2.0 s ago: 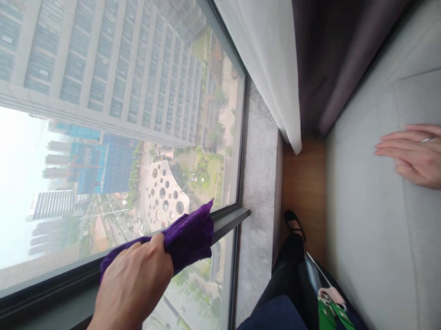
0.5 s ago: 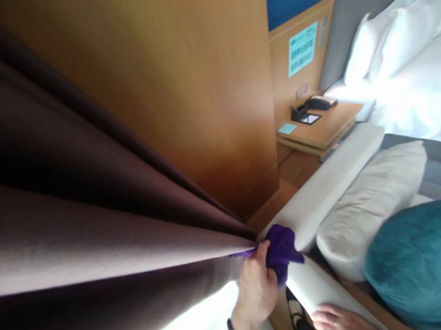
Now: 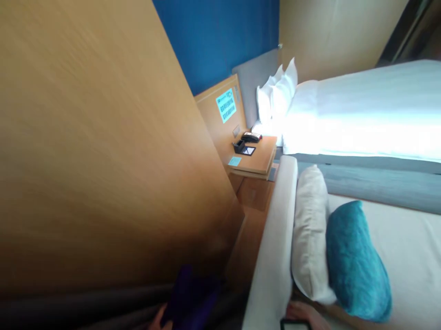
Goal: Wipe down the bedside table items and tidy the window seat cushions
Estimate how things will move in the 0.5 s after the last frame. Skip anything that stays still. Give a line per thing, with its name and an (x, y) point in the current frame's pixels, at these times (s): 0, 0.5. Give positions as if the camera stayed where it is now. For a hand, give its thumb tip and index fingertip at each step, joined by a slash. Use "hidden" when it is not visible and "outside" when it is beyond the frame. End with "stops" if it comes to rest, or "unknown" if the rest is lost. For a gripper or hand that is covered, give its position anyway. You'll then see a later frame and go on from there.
purple cleaning cloth: (192, 299) (200, 263)
left hand: (174, 309)/(182, 295) (184, 264)/(194, 258)

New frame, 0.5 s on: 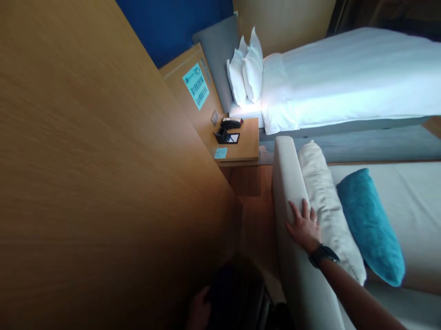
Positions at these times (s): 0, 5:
purple cleaning cloth: (227, 295) (226, 147)
left hand: (207, 307)/(217, 291) (219, 149)/(217, 149)
right hand: (289, 222)/(293, 204) (246, 105)/(247, 110)

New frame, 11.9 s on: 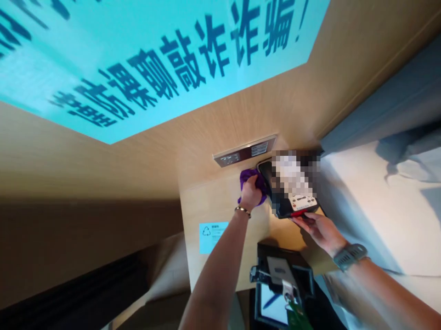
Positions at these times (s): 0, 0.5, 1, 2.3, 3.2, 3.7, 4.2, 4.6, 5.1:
purple cleaning cloth: (252, 183) (202, 198) (183, 248) (164, 274) (194, 258) (211, 306) (214, 264) outside (221, 267)
black remote control: hidden hidden (259, 251) (211, 194) (201, 238) (194, 272) (203, 265) (211, 259) (213, 248)
black notepad holder tray: (283, 288) (281, 288) (273, 273) (206, 220) stops
left hand: (252, 190)/(256, 175) (197, 212)/(205, 200) (173, 271)/(182, 249) (153, 278)/(160, 254) (191, 280)/(188, 240) outside/(204, 296) (213, 307)/(219, 252) outside/(198, 296) (224, 308)/(228, 258)
right hand: (302, 213)/(299, 210) (309, 292)/(290, 263) (272, 242)/(266, 237) (203, 183)/(207, 176) (170, 248)/(181, 237) (179, 228)/(200, 219) unknown

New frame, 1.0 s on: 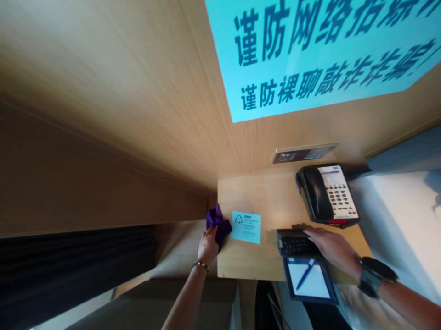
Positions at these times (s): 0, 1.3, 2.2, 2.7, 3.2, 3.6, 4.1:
purple cleaning cloth: (218, 226) (213, 239) (260, 223) (264, 269) (280, 230) (265, 286) (281, 237)
black remote control: (296, 244) (283, 176) (280, 204) (277, 225) (285, 222) (292, 220) (287, 215)
black notepad holder tray: (306, 268) (274, 196) stops
left hand: (210, 243)/(216, 227) (206, 238)/(208, 223) (257, 239)/(254, 209) (243, 300)/(256, 261) (279, 262)/(286, 223) (250, 293)/(260, 254) (284, 268)/(289, 231)
right hand: (313, 237)/(302, 233) (279, 166)/(279, 161) (254, 206)/(250, 205) (281, 187)/(275, 192) unknown

